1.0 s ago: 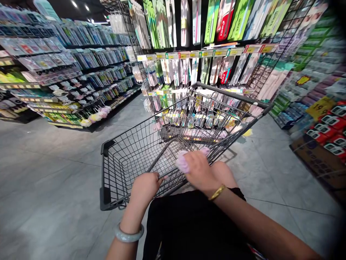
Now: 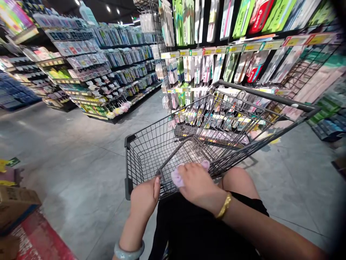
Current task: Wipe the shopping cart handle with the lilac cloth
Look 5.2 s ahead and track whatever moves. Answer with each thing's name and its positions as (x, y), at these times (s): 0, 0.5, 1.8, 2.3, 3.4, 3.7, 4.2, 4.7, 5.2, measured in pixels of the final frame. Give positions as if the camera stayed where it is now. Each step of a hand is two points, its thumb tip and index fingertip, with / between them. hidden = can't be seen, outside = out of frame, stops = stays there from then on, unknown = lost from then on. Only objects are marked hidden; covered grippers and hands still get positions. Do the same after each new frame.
lilac cloth: (183, 175) (190, 171) (204, 156) (200, 155) (199, 167) (205, 161) (213, 160) (222, 156) (227, 158)
left hand: (158, 179)/(159, 179) (157, 177)/(157, 175) (185, 152)/(180, 161) (190, 151)/(182, 164) (187, 150)/(181, 161) (187, 150)/(181, 162) (188, 150)/(182, 162) (219, 149)/(208, 153) (230, 146)/(215, 152)
right hand: (179, 186)/(177, 174) (185, 183)/(182, 173) (205, 166)/(199, 155) (206, 166)/(197, 156) (200, 173)/(193, 173) (212, 166)/(204, 164) (221, 167)/(213, 162) (228, 163)/(221, 157) (234, 161)/(229, 155)

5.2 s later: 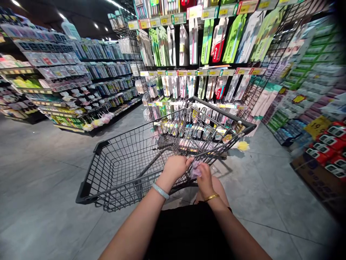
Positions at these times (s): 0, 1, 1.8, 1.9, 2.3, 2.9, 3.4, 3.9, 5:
dark grey wire shopping cart: (161, 153) (160, 152) (154, 154) (154, 155) (154, 156) (154, 162) (149, 165) (147, 158) hidden
lilac cloth: (196, 170) (203, 172) (217, 141) (198, 172) (198, 171) (190, 181) (195, 157) (194, 181) (175, 175)
left hand: (194, 158)/(184, 165) (184, 164)/(177, 170) (188, 173)/(180, 181) (187, 173)/(179, 181) (178, 177)/(172, 186) (189, 199)/(196, 188) (191, 220)/(194, 215) (165, 210)/(171, 215) unknown
right hand: (202, 172)/(197, 167) (211, 179)/(204, 175) (218, 166)/(211, 164) (209, 174)/(207, 174) (207, 163)/(204, 166) (195, 171)/(191, 172) (206, 168)/(201, 172) (214, 199)/(199, 192) (179, 191)/(168, 179)

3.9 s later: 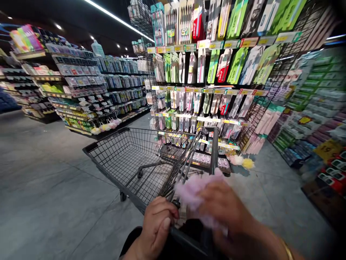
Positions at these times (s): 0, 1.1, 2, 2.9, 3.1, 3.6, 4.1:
dark grey wire shopping cart: (154, 166) hidden hidden (118, 181) (116, 179) (117, 179) (118, 176)
lilac cloth: (197, 194) (179, 186) (156, 194) (160, 190) (140, 206) (156, 191) (164, 187)
right hand: (216, 214)/(202, 204) (182, 202)/(173, 189) (157, 212)/(147, 203) (159, 198)/(150, 188) (145, 213)/(138, 201) (161, 195)/(154, 186) (171, 196)/(163, 189)

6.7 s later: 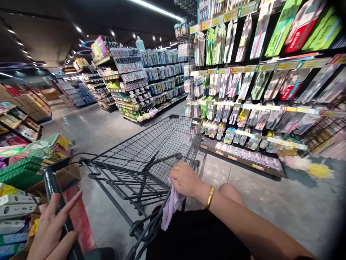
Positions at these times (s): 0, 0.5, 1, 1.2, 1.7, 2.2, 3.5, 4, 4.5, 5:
dark grey wire shopping cart: (151, 165) (160, 159) (166, 159) (171, 158) (179, 157) (182, 152) (187, 150) (187, 149) (185, 151) (183, 152)
lilac cloth: (172, 204) (179, 189) (183, 192) (185, 194) (176, 192) (167, 185) (196, 165) (200, 166) (195, 167) (198, 168)
right hand: (173, 180)/(172, 182) (177, 178)/(173, 178) (174, 183)/(171, 181) (185, 180)/(181, 179) (179, 179)/(179, 177) (164, 164)/(164, 160) (196, 154)/(198, 156) (198, 154)/(201, 156) (198, 155)/(199, 157) (199, 170)/(199, 163)

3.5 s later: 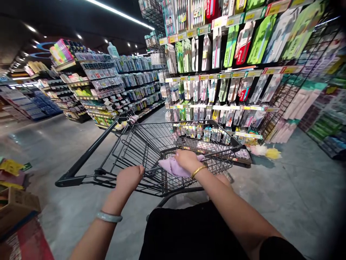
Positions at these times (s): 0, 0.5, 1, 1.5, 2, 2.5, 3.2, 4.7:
dark grey wire shopping cart: (165, 154) (165, 153) (163, 155) (162, 156) (162, 156) (162, 157) (161, 153) (156, 152)
lilac cloth: (174, 167) (177, 167) (173, 169) (176, 170) (190, 165) (200, 164) (202, 161) (216, 162)
left hand: (143, 168)/(140, 175) (163, 159)/(159, 169) (160, 167)/(159, 174) (160, 164)/(157, 173) (158, 164)/(156, 173) (155, 163)/(153, 172) (188, 155)/(182, 170) (178, 157)/(173, 170)
right hand: (173, 157)/(175, 158) (175, 156)/(178, 158) (175, 157)/(177, 159) (177, 171)/(177, 165) (189, 166)/(187, 159) (200, 163)/(197, 157) (205, 161)/(202, 155) (212, 161)/(213, 157)

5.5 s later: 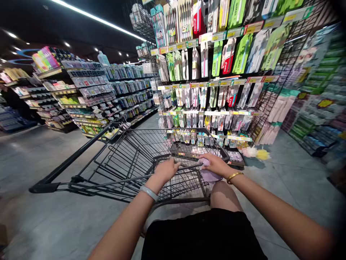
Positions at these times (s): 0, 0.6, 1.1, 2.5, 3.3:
dark grey wire shopping cart: (152, 162) (157, 158) (159, 158) (161, 163) (159, 161)
lilac cloth: (209, 171) (207, 156) (201, 163) (198, 174) (189, 170)
left hand: (183, 164)/(177, 163) (205, 165)/(210, 150) (194, 168)/(199, 159) (192, 181)/(188, 174) (161, 205)/(161, 207)
right hand: (203, 168)/(200, 160) (216, 152)/(212, 153) (216, 155)/(213, 160) (208, 160)/(208, 160) (188, 171)/(191, 166)

